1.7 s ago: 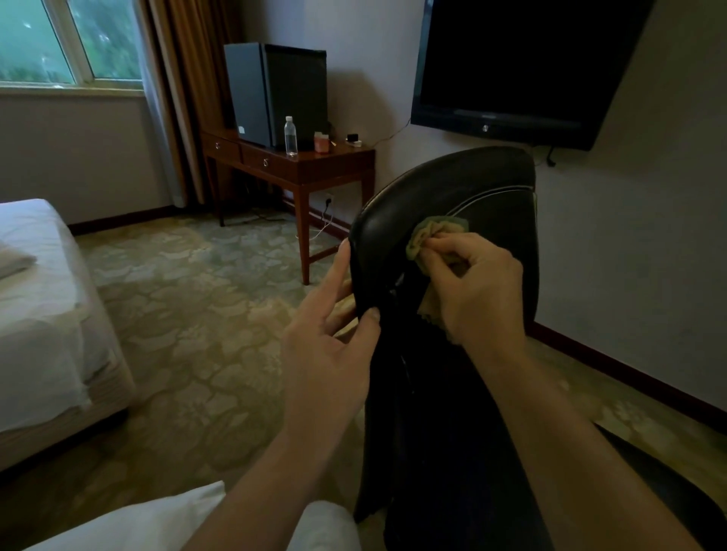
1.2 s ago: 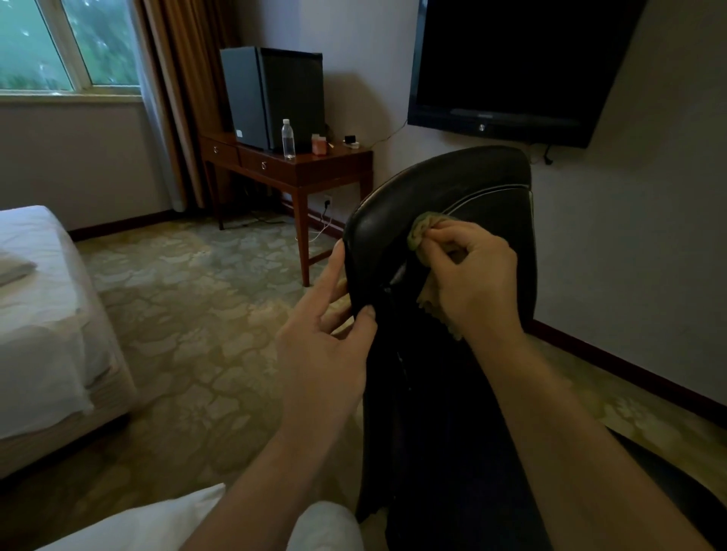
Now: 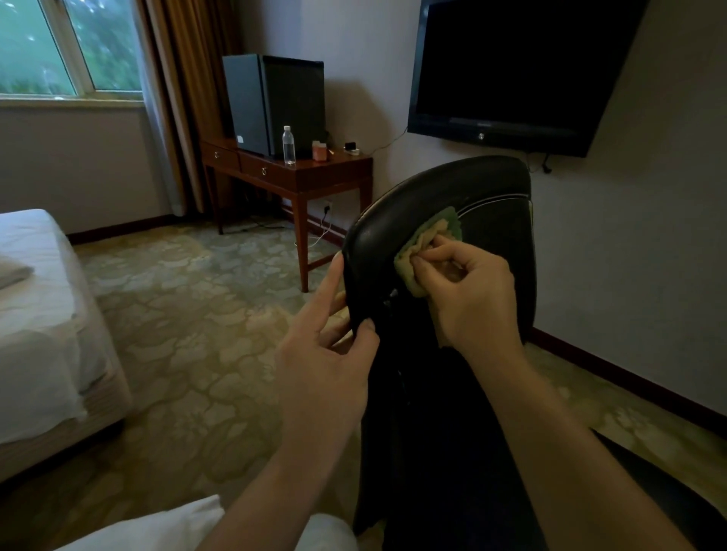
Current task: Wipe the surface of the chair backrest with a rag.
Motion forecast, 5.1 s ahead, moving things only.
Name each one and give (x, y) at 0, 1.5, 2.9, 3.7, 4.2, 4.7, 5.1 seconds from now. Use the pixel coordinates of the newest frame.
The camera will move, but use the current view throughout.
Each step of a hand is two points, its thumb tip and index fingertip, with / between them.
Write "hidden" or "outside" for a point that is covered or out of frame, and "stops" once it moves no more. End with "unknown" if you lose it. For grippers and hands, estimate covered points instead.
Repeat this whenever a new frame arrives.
olive-tan rag: (423, 248) (434, 236) (452, 211) (480, 208) (559, 249) outside outside
black leather swivel chair: (441, 369) (441, 364) (451, 340) (479, 323) (540, 319) (675, 373) outside
left hand: (372, 318)/(341, 251) (374, 314)/(343, 248) (372, 290)/(350, 228) (424, 265)/(371, 194) (462, 233)/(433, 176) (698, 313)/(709, 304) outside
right hand: (410, 261)/(407, 260) (427, 263)/(424, 247) (441, 228)/(440, 225) (463, 239)/(465, 216) (551, 267)/(548, 247) (724, 312)/outside outside

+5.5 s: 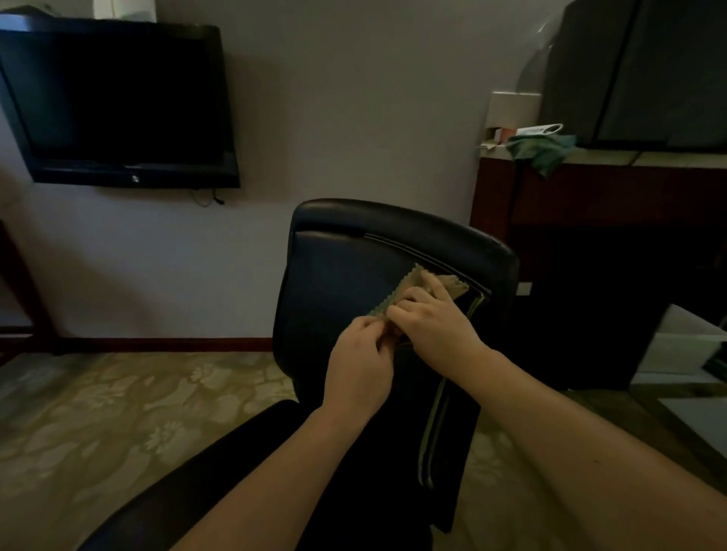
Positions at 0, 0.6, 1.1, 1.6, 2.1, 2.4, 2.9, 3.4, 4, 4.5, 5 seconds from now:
olive-tan rag: (416, 289) (416, 316) (395, 267) (390, 248) (410, 249) (407, 249) (418, 254) (423, 254) (428, 248) (426, 247) (424, 255)
black leather swivel chair: (381, 381) (420, 393) (421, 369) (417, 353) (438, 377) (434, 374) (431, 378) (431, 379) (435, 374) (432, 376) (428, 381)
left hand: (387, 333)/(397, 324) (425, 346)/(430, 355) (402, 278)/(397, 265) (396, 255)/(394, 243) (406, 253)/(404, 246) (411, 263)/(410, 255) (419, 265)/(421, 252) (421, 257)/(425, 250) (426, 258)/(434, 245) (423, 256)/(433, 248) (422, 264)/(430, 255)
right hand: (409, 336)/(398, 328) (426, 329)/(424, 309) (440, 321)/(440, 276) (445, 324)/(441, 279) (452, 336)/(455, 306) (451, 334)/(456, 306) (454, 342)/(453, 309) (455, 340)/(457, 313) (455, 339)/(455, 306) (454, 338)/(455, 309) (455, 336)/(460, 316)

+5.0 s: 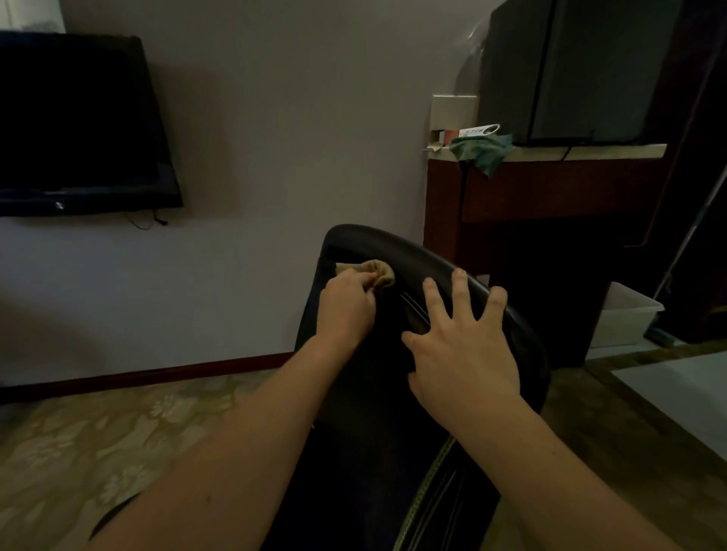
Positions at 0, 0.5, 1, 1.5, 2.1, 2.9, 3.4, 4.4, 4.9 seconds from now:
olive-tan rag: (370, 273) (369, 273) (376, 277) (387, 285) (381, 279) (398, 301) (400, 306) (399, 299) (408, 296)
black leather swivel chair: (381, 409) (379, 406) (382, 412) (385, 416) (389, 422) (380, 439) (379, 441) (394, 443) (389, 444)
left hand: (369, 282)/(378, 271) (365, 282)/(372, 269) (369, 283)/(378, 271) (381, 300)/(388, 278) (376, 290)/(383, 275) (392, 315)/(401, 293) (395, 321)/(405, 300) (401, 313)/(406, 293) (401, 304)/(407, 295)
right hand: (403, 359)/(409, 336) (404, 362)/(408, 336) (401, 359)/(405, 332) (400, 361)/(405, 333) (418, 374)/(426, 344) (425, 391)/(425, 350) (419, 396)/(426, 357) (432, 402)/(438, 362) (424, 398)/(430, 352)

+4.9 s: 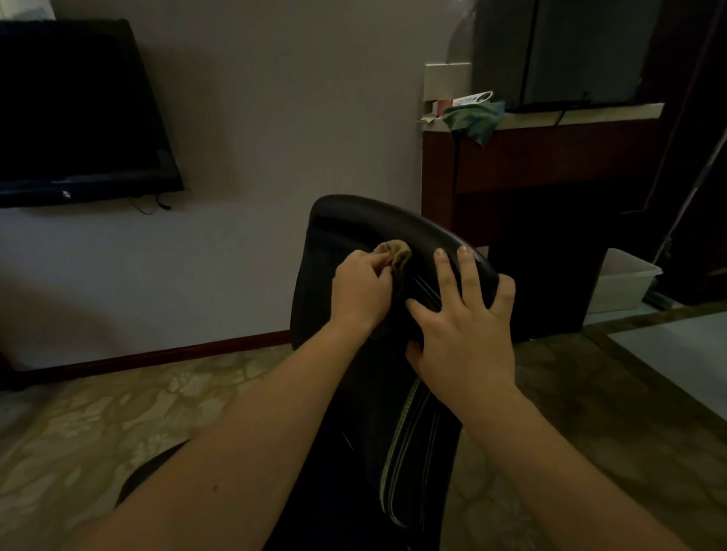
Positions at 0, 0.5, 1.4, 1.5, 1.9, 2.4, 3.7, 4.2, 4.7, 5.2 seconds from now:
olive-tan rag: (392, 255) (390, 262) (409, 278) (418, 289) (400, 273) (423, 306) (416, 312) (406, 320) (416, 309) (404, 342)
black leather swivel chair: (375, 377) (368, 378) (374, 382) (373, 385) (378, 388) (376, 399) (368, 398) (365, 397) (366, 391) (366, 391)
left hand: (386, 261)/(392, 254) (389, 270)/(394, 255) (406, 287)/(412, 273) (412, 301)/(420, 285) (395, 282)/(404, 267) (420, 322)/(430, 304) (412, 335)/(429, 315) (428, 351)/(434, 331) (424, 332)/(432, 312) (399, 361)/(404, 326)
right hand: (404, 338)/(410, 300) (414, 355)/(418, 323) (413, 358)/(421, 327) (412, 359)/(419, 333) (415, 384)/(414, 351) (494, 392)/(460, 386) (501, 357)/(492, 322) (463, 356)/(475, 321) (458, 363)/(474, 320) (458, 366)/(474, 319)

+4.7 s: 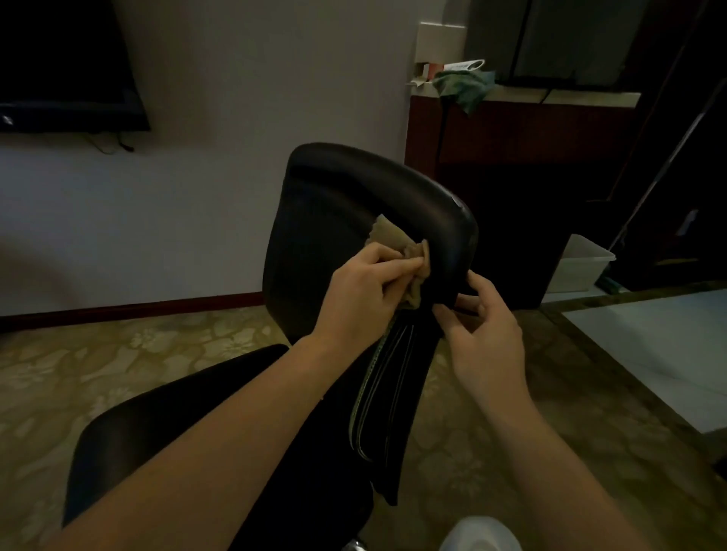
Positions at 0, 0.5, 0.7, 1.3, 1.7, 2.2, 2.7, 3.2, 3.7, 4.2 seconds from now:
olive-tan rag: (400, 255) (385, 288) (379, 280) (387, 274) (389, 292) (388, 268) (387, 284) (374, 317) (389, 296) (388, 297)
left hand: (406, 276)/(415, 258) (379, 305)/(387, 273) (384, 304)/(391, 293) (388, 296)/(400, 270) (391, 319)/(399, 297) (394, 307)/(403, 278) (386, 309)/(396, 286) (378, 345)/(384, 320) (387, 320)/(397, 301) (382, 322)/(393, 297)
right hand: (436, 306)/(455, 267) (436, 309)/(455, 267) (436, 309)/(455, 267) (435, 307)/(458, 265) (435, 310)/(457, 265) (430, 319)/(455, 265) (430, 318)/(456, 264) (430, 320)/(459, 266) (426, 337)/(458, 282) (421, 354)/(449, 299)

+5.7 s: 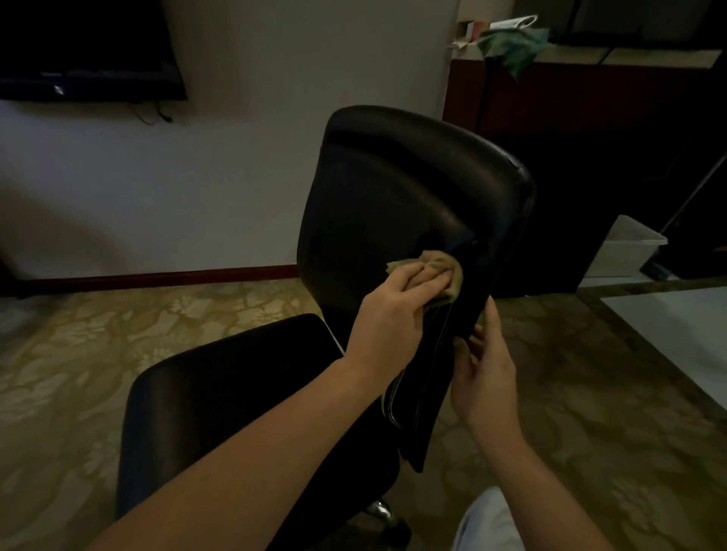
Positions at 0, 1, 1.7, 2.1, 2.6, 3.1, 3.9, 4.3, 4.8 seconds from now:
olive-tan rag: (432, 275) (396, 331) (398, 330) (416, 291) (405, 316) (387, 355) (391, 351) (397, 331) (408, 315)
left hand: (427, 297)/(441, 271) (386, 359)/(401, 331) (383, 352)/(398, 333) (412, 316)/(422, 290) (398, 329)/(406, 308) (381, 375)/(391, 353) (382, 368)/(391, 347) (389, 352)/(398, 332) (393, 333)/(405, 312)
right hand: (456, 337)/(481, 290) (458, 338)/(484, 289) (458, 338)/(486, 292) (459, 338)/(484, 292) (449, 344)/(472, 304) (451, 345)/(462, 324) (449, 354)/(467, 320) (448, 356)/(466, 322) (441, 364)/(461, 330)

